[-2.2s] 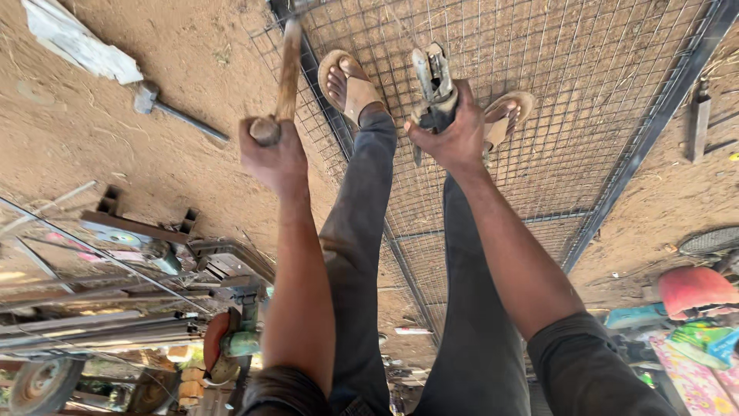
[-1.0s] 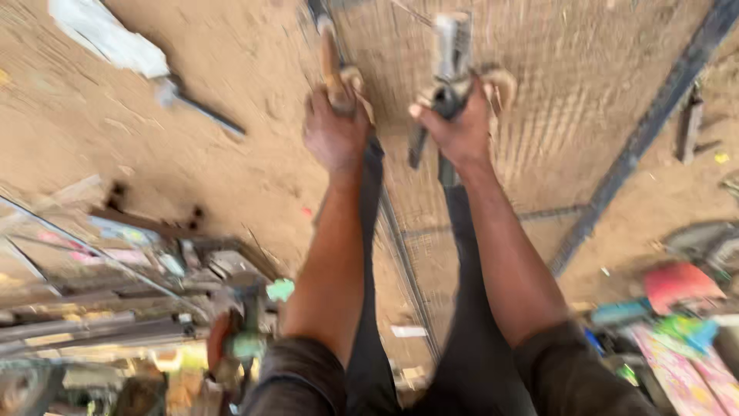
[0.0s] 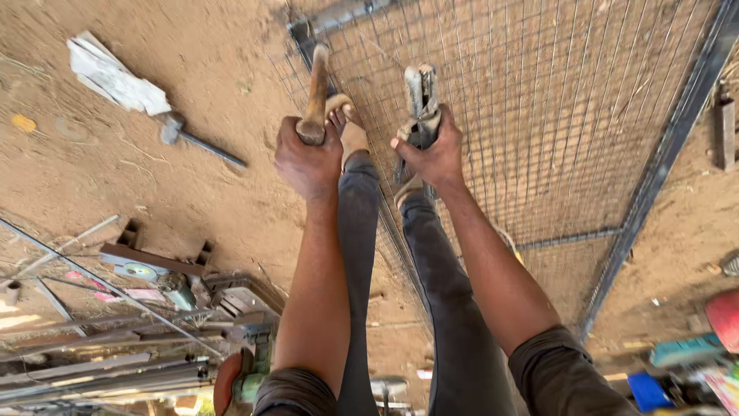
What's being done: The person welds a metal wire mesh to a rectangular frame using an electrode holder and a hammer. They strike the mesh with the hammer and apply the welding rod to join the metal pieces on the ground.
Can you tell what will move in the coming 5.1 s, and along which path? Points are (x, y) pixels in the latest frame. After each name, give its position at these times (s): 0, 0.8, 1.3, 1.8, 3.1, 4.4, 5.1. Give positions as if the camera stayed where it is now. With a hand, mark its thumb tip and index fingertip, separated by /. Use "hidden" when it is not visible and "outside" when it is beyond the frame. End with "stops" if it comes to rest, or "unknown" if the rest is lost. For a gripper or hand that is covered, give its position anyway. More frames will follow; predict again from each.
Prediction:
wooden-handled hammer: (315, 102) (324, 82) (322, 79) (322, 77) (322, 71) (320, 70) (317, 98)
welding electrode holder: (424, 118) (409, 107) (391, 92) (396, 90) (400, 75) (416, 102) (404, 106)
left hand: (322, 120)/(303, 123) (344, 105)/(319, 107) (335, 103)/(315, 103) (330, 95)/(312, 96) (334, 98)/(310, 90) (335, 97)/(312, 94) (331, 143)/(313, 128)
right hand: (394, 141)/(419, 114) (382, 127)/(407, 104) (369, 113)/(391, 91) (371, 106)/(396, 88) (375, 94)/(397, 79) (387, 121)/(414, 95) (375, 128)/(400, 102)

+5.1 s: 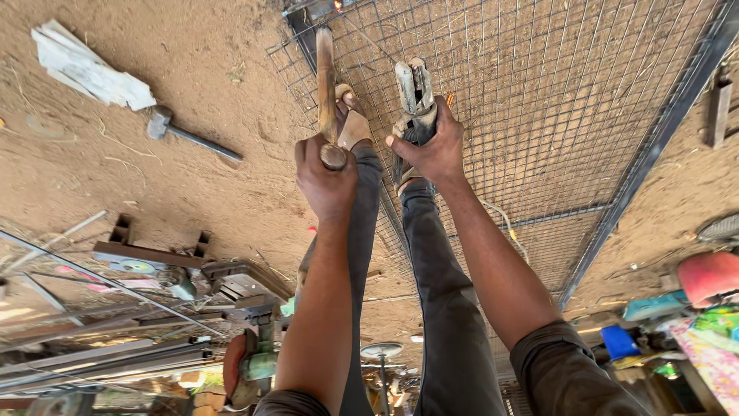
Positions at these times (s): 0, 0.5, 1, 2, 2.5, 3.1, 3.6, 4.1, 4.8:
wooden-handled hammer: (328, 106) (279, 200) (256, 182) (264, 186) (264, 185) (263, 188) (266, 186) (267, 189) (279, 186)
welding electrode holder: (419, 113) (406, 143) (365, 117) (356, 113) (356, 111) (361, 120) (366, 122) (370, 127) (392, 138)
left hand: (343, 152)/(325, 138) (283, 225)/(269, 223) (261, 218)/(247, 215) (262, 215)/(255, 215) (264, 211)/(254, 211) (261, 214)/(254, 213) (267, 213)/(257, 216) (265, 213)/(256, 212) (280, 216)/(269, 215)
right hand: (388, 136)/(414, 108) (385, 168)/(405, 131) (352, 143)/(369, 109) (342, 137)/(360, 111) (341, 138)/(364, 113) (340, 136)/(359, 107) (351, 148)/(374, 117) (346, 146)/(365, 117) (383, 159)/(397, 127)

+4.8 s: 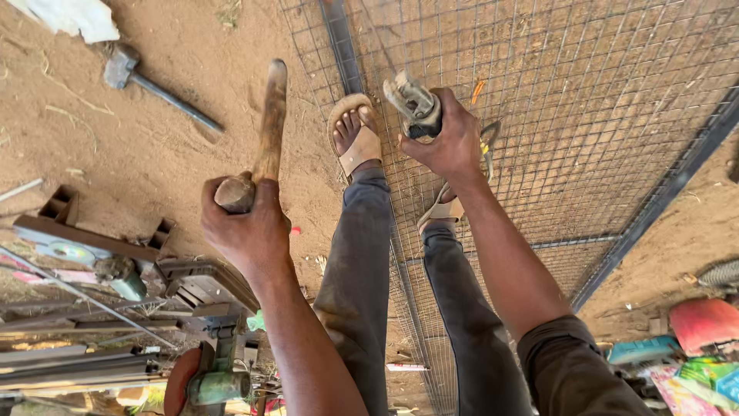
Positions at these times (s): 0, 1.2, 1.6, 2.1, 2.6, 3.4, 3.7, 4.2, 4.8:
wooden-handled hammer: (268, 148) (279, 171) stops
welding electrode holder: (419, 111) (386, 95) (388, 102) (390, 114) (388, 117) (385, 116) (385, 115) (388, 118) (387, 129)
left hand: (264, 189)/(248, 185) (274, 206)/(259, 208) (269, 207)/(255, 209) (273, 207)/(257, 207) (274, 207)/(257, 207) (271, 206)/(255, 208) (271, 209)/(255, 212) (266, 205)/(253, 208) (273, 210)/(253, 212)
right hand: (404, 137)/(428, 97) (368, 124)/(396, 93) (367, 122)/(392, 93) (372, 136)/(396, 103) (371, 139)/(395, 108) (368, 139)/(390, 106) (366, 140)/(391, 110) (366, 135)/(392, 105) (373, 152)/(394, 121)

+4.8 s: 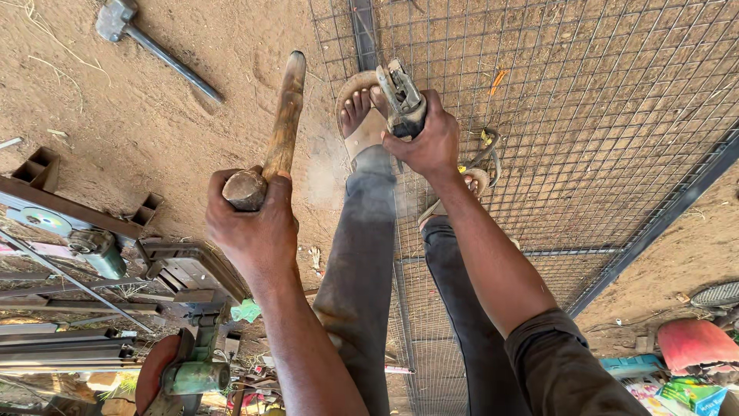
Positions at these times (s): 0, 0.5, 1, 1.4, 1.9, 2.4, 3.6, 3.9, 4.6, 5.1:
wooden-handled hammer: (282, 140) (280, 142) (281, 141) (283, 144) (284, 144) (286, 144) (284, 151) (282, 150) (316, 197) (308, 222)
welding electrode holder: (405, 109) (409, 106) (411, 114) (410, 122) (410, 118) (408, 116) (410, 129) (411, 127) (463, 162) (430, 162)
left hand: (277, 181)/(253, 182) (272, 183)/(252, 183) (275, 178)/(260, 181) (276, 179)/(258, 183) (277, 187)/(255, 184) (277, 189)/(259, 187) (279, 195)/(259, 197) (279, 193)/(261, 194) (320, 237)/(305, 239) (310, 250)/(292, 250)
right hand: (387, 132)/(414, 100) (386, 138)/(418, 105) (389, 136)/(417, 105) (391, 144)/(416, 113) (391, 146)/(418, 118) (390, 147)/(418, 117) (393, 160)/(423, 129) (393, 152)/(420, 122) (439, 187)/(463, 156) (411, 186)/(433, 156)

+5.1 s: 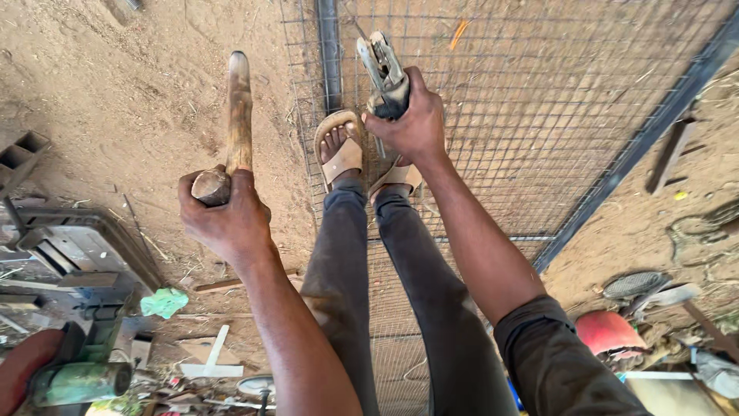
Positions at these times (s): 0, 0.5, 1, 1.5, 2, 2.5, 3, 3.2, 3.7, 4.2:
wooden-handled hammer: (239, 136) (244, 127) (245, 132) (247, 130) (250, 129) (250, 128) (251, 129) stops
welding electrode holder: (389, 84) (370, 84) (368, 83) (370, 80) (370, 76) (371, 92) (369, 93) (369, 93) (371, 103) (369, 97)
left hand: (241, 172)/(216, 171) (242, 168)/(217, 161) (244, 172)/(227, 168) (246, 171)/(234, 165) (253, 165)/(237, 171) (250, 167)/(237, 167) (251, 168)/(226, 166) (251, 168)/(238, 164) (252, 169)/(240, 165) (251, 173)/(236, 171)
right hand: (366, 112)/(393, 78) (352, 111)/(377, 79) (349, 108)/(373, 79) (349, 108)/(373, 78) (348, 108)/(380, 77) (347, 116)/(375, 89) (346, 119)/(377, 93) (348, 120)/(378, 91) (352, 122)/(379, 98) (349, 121)/(375, 97)

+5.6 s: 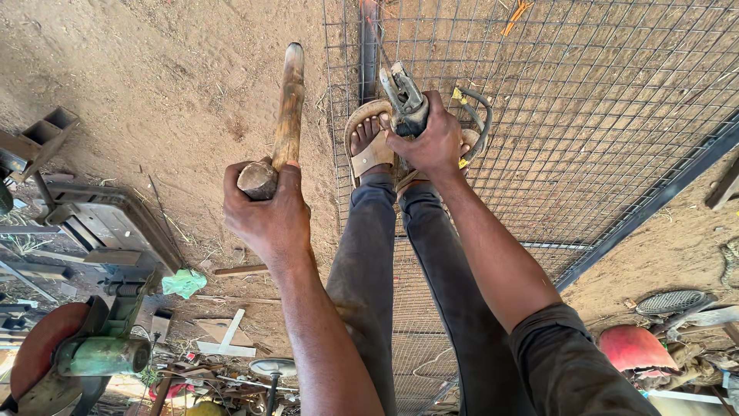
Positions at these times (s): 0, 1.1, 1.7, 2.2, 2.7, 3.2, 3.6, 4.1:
wooden-handled hammer: (288, 127) (288, 129) (276, 141) (246, 136) (274, 149) stops
welding electrode holder: (408, 109) (409, 106) (421, 122) (432, 120) (414, 142) (419, 135) (420, 124) (420, 132)
left hand: (284, 169)/(269, 167) (288, 175)/(267, 174) (290, 186)/(261, 184) (288, 188)/(256, 166) (408, 181)/(401, 162) (403, 169)/(400, 159) (408, 155)/(405, 144) (406, 164)/(408, 152)
right hand: (389, 131)/(416, 101) (387, 139)/(423, 108) (398, 144)/(428, 114) (413, 154)/(441, 115) (412, 163)/(419, 128) (417, 150)/(422, 128) (423, 139)/(432, 111) (420, 146)/(425, 117)

